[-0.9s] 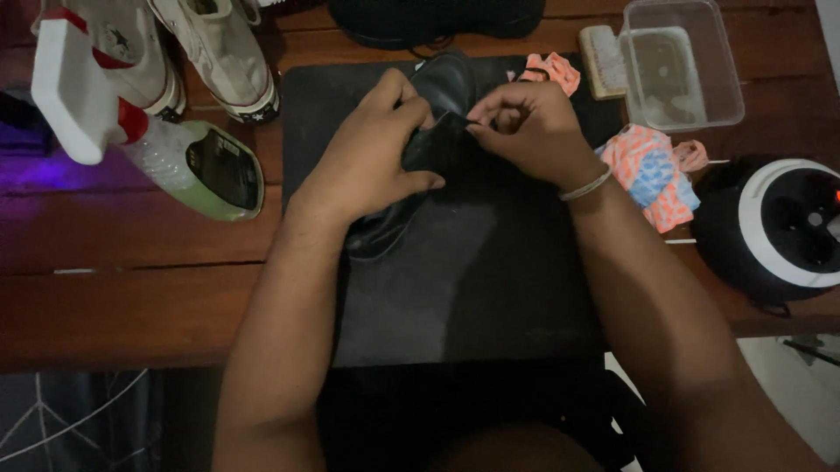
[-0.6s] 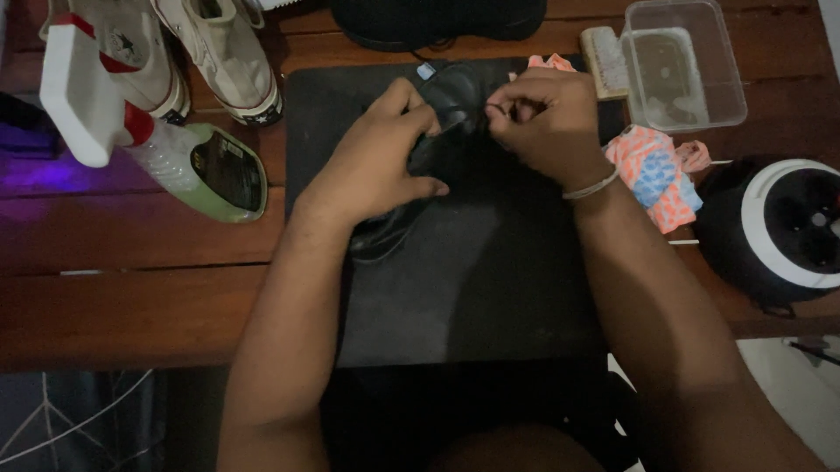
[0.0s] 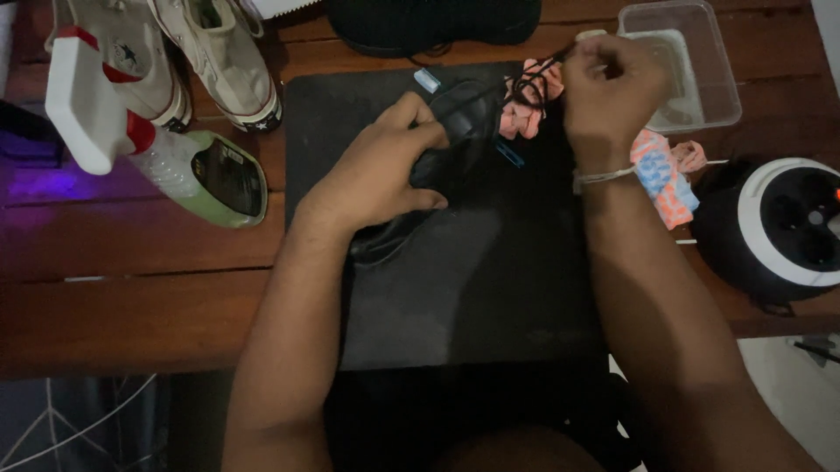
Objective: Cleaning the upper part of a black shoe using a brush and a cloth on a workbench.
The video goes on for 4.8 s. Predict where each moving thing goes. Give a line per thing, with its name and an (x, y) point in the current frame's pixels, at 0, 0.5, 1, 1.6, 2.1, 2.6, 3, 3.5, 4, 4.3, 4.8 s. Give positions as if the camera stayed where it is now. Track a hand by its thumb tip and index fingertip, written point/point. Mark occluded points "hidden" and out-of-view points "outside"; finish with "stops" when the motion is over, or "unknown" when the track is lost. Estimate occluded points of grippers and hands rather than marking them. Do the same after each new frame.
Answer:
black leather shoe: (427, 170) (427, 171) (427, 171) (426, 173) (420, 173) (401, 151) stops
black shoelace: (530, 87) (496, 98) (489, 101) (500, 94) (536, 84) (537, 97) (542, 102) (554, 53) (542, 55) (536, 46) (536, 46)
left hand: (442, 209)/(446, 150) (441, 209)/(451, 150) (443, 211)/(453, 149) (441, 218)/(453, 156) (439, 216)/(446, 167) (422, 171)/(405, 136) (420, 171)/(406, 140) (428, 174)/(412, 142) (438, 147)/(411, 142) (437, 155)/(410, 141) (421, 157)/(407, 132)
right hand: (584, 52)/(576, 47) (476, 126)/(461, 102) (486, 89)/(492, 91) (511, 73)/(512, 82) (571, 41)/(574, 59) (564, 96)/(574, 94) (555, 141)/(570, 122) (548, 83)/(571, 12) (564, 67)/(569, 53) (529, 84)/(534, 73) (499, 110)/(517, 86)

